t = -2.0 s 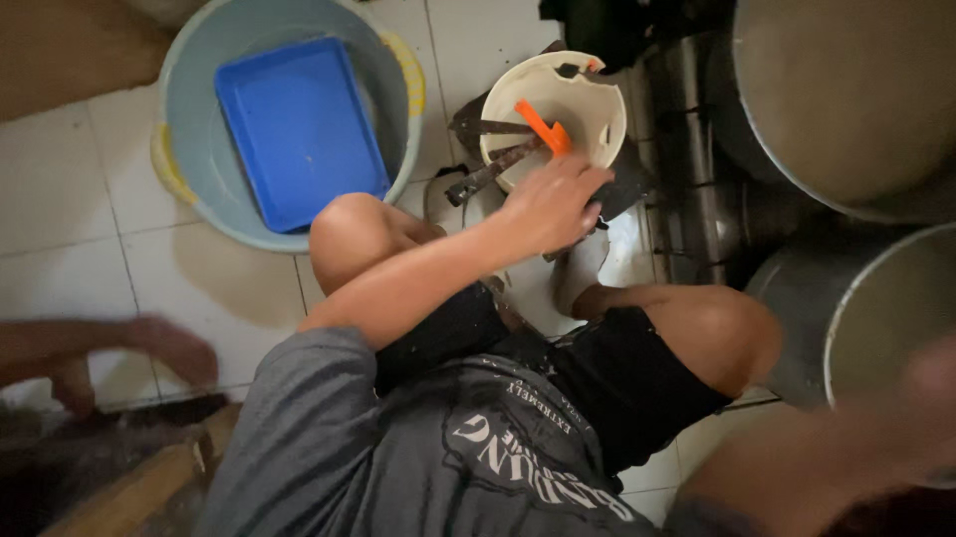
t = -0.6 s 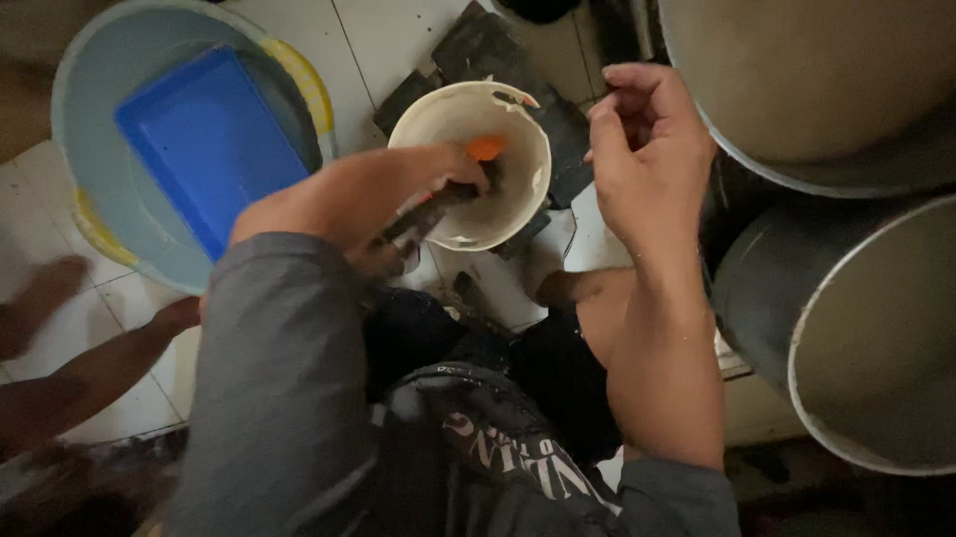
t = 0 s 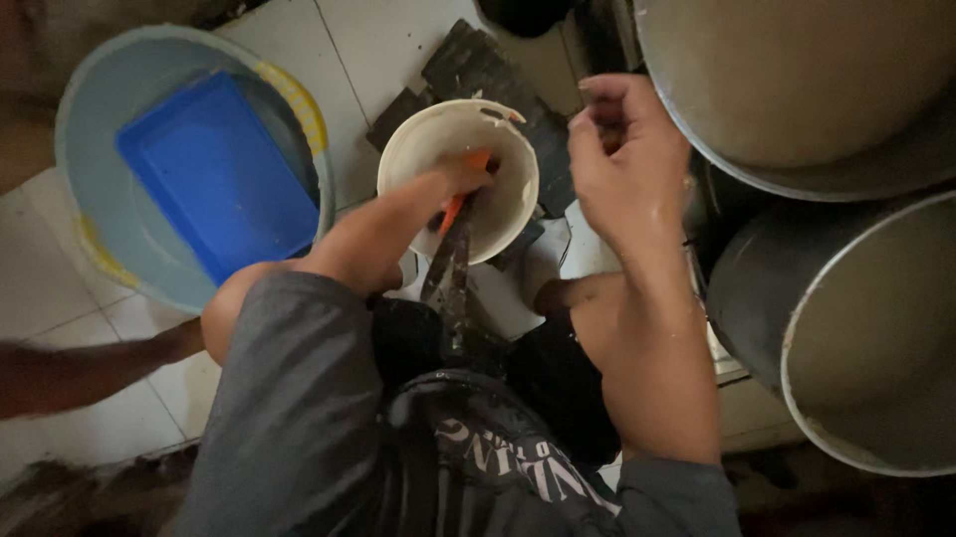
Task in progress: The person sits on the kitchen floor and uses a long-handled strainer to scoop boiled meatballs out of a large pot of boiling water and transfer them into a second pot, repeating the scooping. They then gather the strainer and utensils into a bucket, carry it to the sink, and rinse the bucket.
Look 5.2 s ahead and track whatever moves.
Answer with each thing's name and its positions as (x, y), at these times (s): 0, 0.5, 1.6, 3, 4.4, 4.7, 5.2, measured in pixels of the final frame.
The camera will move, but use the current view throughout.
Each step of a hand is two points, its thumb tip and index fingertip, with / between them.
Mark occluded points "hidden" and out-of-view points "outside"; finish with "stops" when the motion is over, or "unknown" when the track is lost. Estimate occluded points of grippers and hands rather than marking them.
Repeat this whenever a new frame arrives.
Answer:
bundle of long utensils with orange scraper: (457, 227) (458, 224) (437, 230) (448, 221) (419, 214) (408, 194) (418, 187)
left hand: (503, 184)/(493, 170) (502, 196)/(501, 183) (480, 212)/(494, 174) (471, 176)/(480, 184) (454, 171)/(447, 178) (441, 155)/(434, 155) (452, 150)/(441, 149)
right hand: (580, 116)/(587, 87) (557, 121)/(564, 92) (538, 95)/(539, 65) (449, 191)/(472, 177) (466, 162)/(470, 153) (456, 165)/(461, 157) (456, 163)/(461, 156)

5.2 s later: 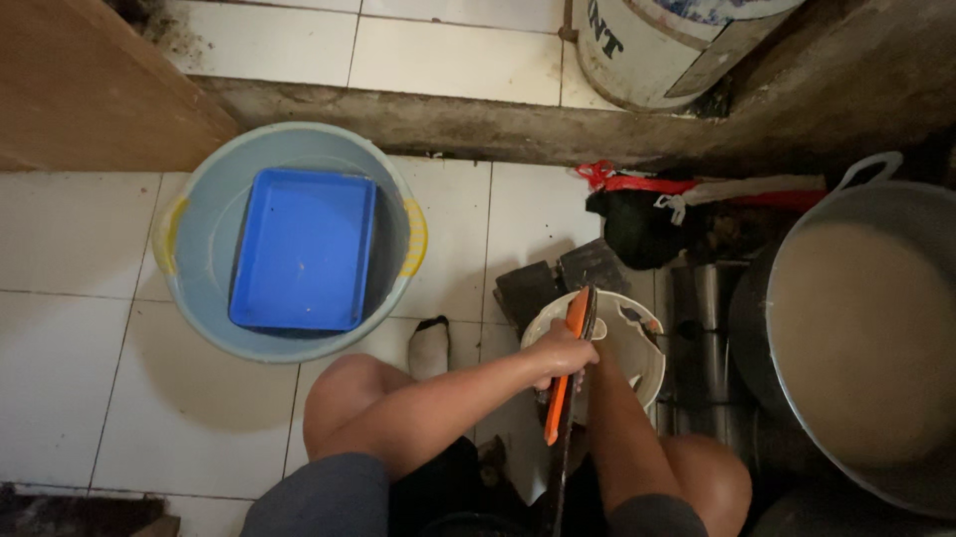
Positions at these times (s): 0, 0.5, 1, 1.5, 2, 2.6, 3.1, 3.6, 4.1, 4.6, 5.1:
bundle of long utensils with orange scraper: (569, 373) (568, 375) (565, 369) (568, 371) (588, 369) (582, 353) (587, 352) (585, 356) (599, 371) (579, 391) (582, 373)
left hand: (594, 353)/(580, 347) (595, 356)/(586, 348) (595, 352)/(574, 329) (588, 350)/(568, 317) (617, 368)/(605, 304) (620, 351)/(608, 284) (626, 346)/(616, 285) (626, 344)/(608, 289) (636, 371)/(627, 307) (621, 367)/(607, 328) (618, 365)/(608, 311)
right hand: (558, 353)/(562, 349) (561, 353)/(566, 347) (572, 357)/(578, 351) (592, 331)/(592, 324) (638, 346)/(628, 336) (656, 350)/(632, 342) (649, 338)/(629, 340) (659, 354)/(638, 318) (669, 350)/(633, 341) (631, 351)/(619, 331) (674, 355)/(684, 336)

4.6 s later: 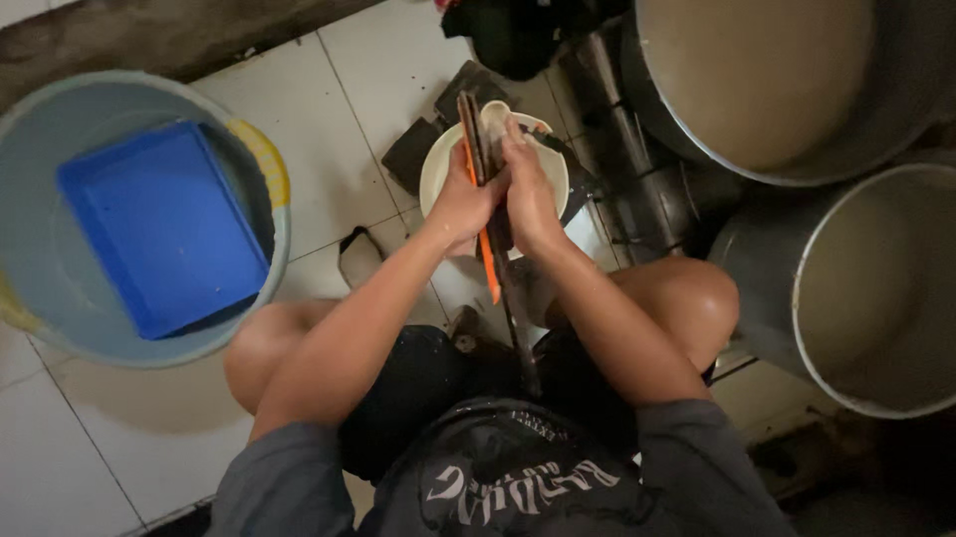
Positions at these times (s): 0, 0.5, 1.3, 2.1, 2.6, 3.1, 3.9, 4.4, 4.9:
bundle of long utensils with orange scraper: (487, 212) (475, 191) (451, 173) (385, 153) (401, 157) (411, 168) (415, 172) (418, 170) (426, 176)
white plastic bucket with broken rim: (494, 179) (494, 179) (494, 175) outside (843, 7) (761, 39) (767, 39) (771, 40) (799, 50)
left hand: (513, 166)/(486, 133) (502, 163)/(473, 112) (475, 126)/(462, 107) (388, 82)/(394, 95) (412, 94)/(413, 100) (426, 103)/(417, 104) (437, 115)/(425, 114) (440, 111)/(431, 106) (444, 118)/(433, 110)
right hand: (516, 143)/(501, 131) (561, 126)/(569, 103) (552, 180)/(535, 177) (847, 39)/outside (799, 92)/(852, 45) (759, 51)/outside (788, 86)/(841, 31) (775, 97)/(779, 35) (767, 103)/(812, 50)

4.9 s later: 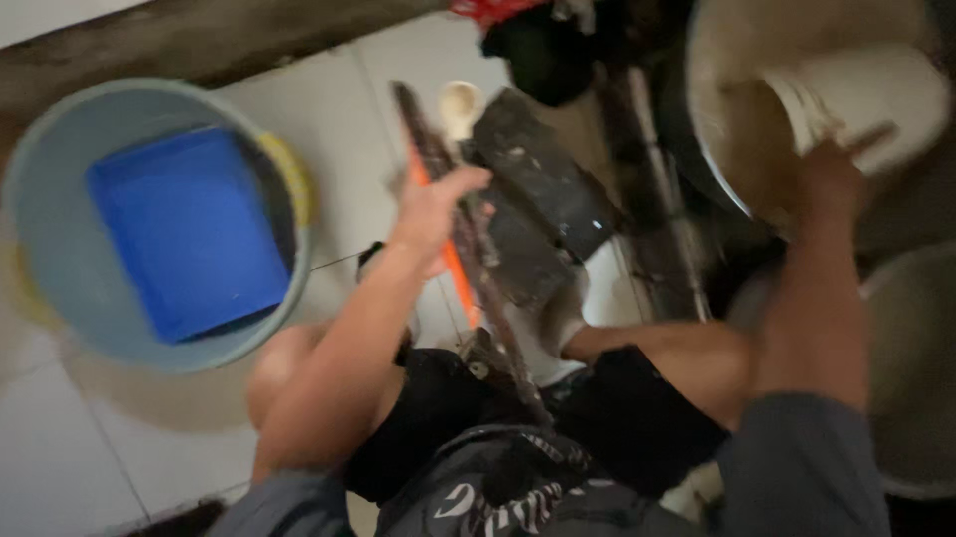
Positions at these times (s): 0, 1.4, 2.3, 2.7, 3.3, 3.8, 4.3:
bundle of long utensils with orange scraper: (456, 227) (440, 221) (240, 211) (211, 266) outside hidden hidden
white plastic bucket with broken rim: (836, 119) (846, 52) (837, 51) outside hidden hidden hidden
left hand: (479, 174)/(468, 162) (463, 167)/(433, 133) (312, 198)/(310, 190) (230, 262)/(219, 228) outside unknown
right hand: (799, 161)/(850, 114) (894, 86)/(840, 96) (945, 58)/(929, 49) outside unknown

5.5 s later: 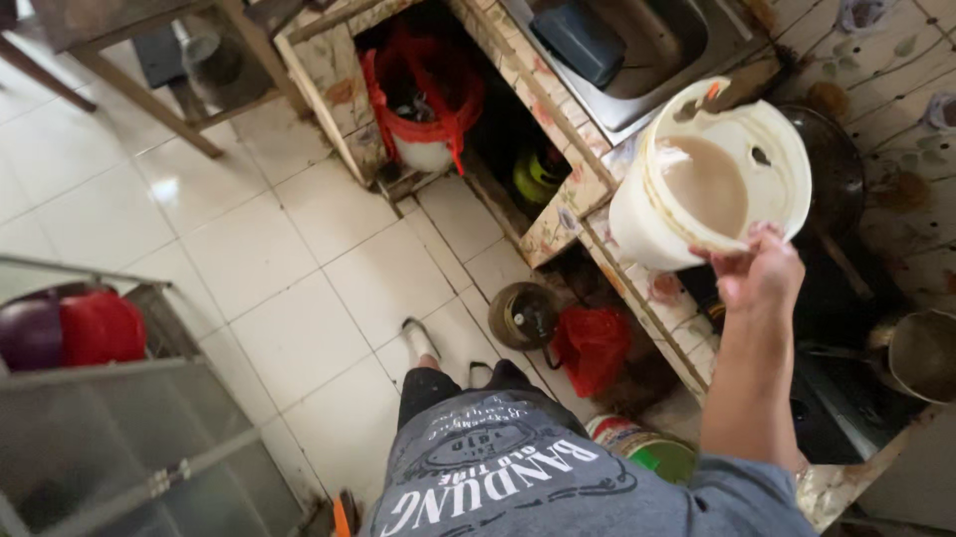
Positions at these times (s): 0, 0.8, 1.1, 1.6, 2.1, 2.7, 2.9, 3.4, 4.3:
bundle of long utensils with orange scraper: (344, 516) (303, 309) (345, 290) (336, 278) (371, 181) (515, 80) (519, 70) (527, 75) (546, 51)
white plastic bucket with broken rim: (710, 176) (692, 26) (692, 14) (694, 20) (695, 12) (696, 4) (699, 9) (703, 16) (699, 32)
dark blue rectangular container: (577, 42) (577, 42) (577, 42) (577, 42) (577, 42) (577, 42) (577, 42) (577, 42) (598, 36)
left hand: (383, 489)/(364, 478) (330, 298)/(310, 296) (373, 291)/(362, 278) (361, 264)/(344, 263) (399, 169)/(380, 157) (545, 54)/(532, 50) (546, 41)/(537, 39) (553, 50)/(546, 53) (578, 29)/(581, 25)
right hand: (751, 237)/(759, 228) (732, 43)/(728, 35) (730, 23)/(723, 22) (732, 27)/(724, 27) (739, 23)/(736, 20) (738, 18)/(732, 14) (740, 22)/(735, 20) (743, 34)/(741, 28) (740, 48)/(736, 44)

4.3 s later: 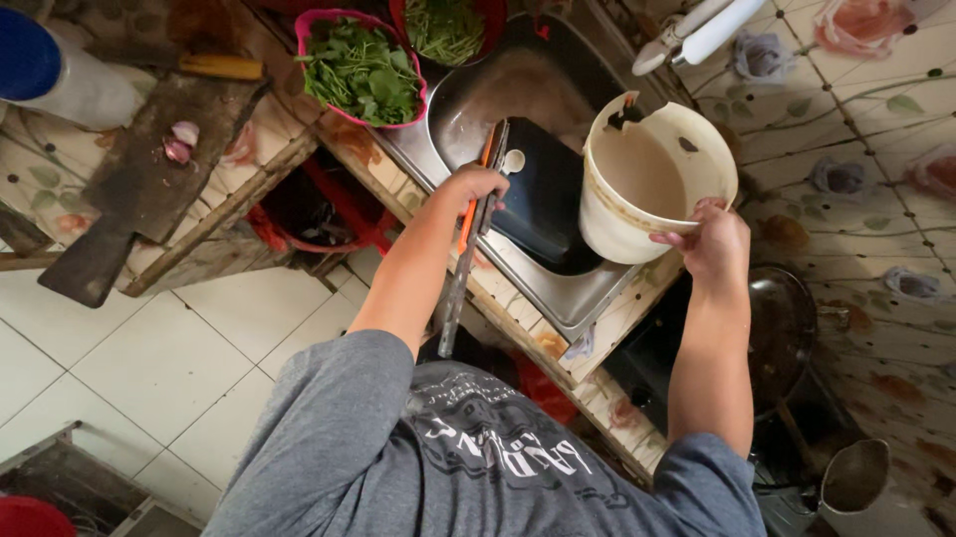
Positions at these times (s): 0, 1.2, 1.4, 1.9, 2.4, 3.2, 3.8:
bundle of long utensils with orange scraper: (476, 216) (439, 231) (430, 241) (407, 260) (402, 268) (407, 266) (407, 262)
white plastic bucket with broken rim: (654, 178) (639, 179) (634, 181) (627, 181) (617, 182) (608, 169) (612, 168)
dark blue rectangular container: (538, 191) (492, 164) (477, 172) (454, 191) (452, 199) stops
left hand: (513, 192)/(516, 178) (477, 218)/(473, 184) (463, 230)/(459, 196) (439, 252)/(437, 213) stops
right hand: (700, 209)/(696, 203) (679, 193)/(669, 185) (675, 189)/(663, 181) (670, 188)/(661, 185) (662, 180)/(650, 176) (621, 141)/(625, 140) (612, 154)/(614, 140)

